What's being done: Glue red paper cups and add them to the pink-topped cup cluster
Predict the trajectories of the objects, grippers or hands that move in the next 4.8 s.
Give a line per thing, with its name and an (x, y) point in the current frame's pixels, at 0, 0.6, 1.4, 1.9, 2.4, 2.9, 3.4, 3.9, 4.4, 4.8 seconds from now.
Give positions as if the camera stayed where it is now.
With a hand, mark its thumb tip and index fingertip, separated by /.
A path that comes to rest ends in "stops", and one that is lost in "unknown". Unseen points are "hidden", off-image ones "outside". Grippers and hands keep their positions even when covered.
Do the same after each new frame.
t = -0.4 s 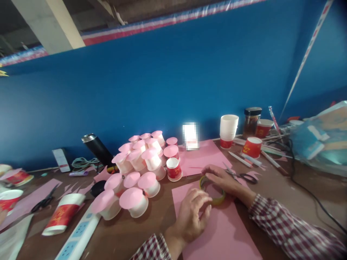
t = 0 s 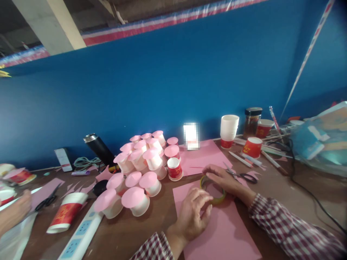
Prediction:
white marker pen with pink end: (240, 159) (240, 159) (240, 159) (242, 158) (238, 157) (229, 154) (221, 149) (192, 153) (182, 163) (182, 166)
left hand: (209, 208)/(215, 200) (210, 208)/(215, 202) (209, 206)/(215, 200) (209, 206)/(215, 200) (210, 207)/(215, 200) (210, 209)/(216, 199) (218, 218)/(219, 200) (230, 226)/(220, 202) (224, 215)/(219, 202) (223, 215)/(219, 202)
right hand: (206, 174)/(204, 174) (205, 173)/(204, 174) (242, 154)/(241, 155) (245, 156)/(245, 156) (241, 157)/(240, 158) (230, 156)/(228, 153) (227, 152)/(222, 152) (201, 158)/(203, 162) (191, 169)/(197, 173) (192, 172)/(197, 175)

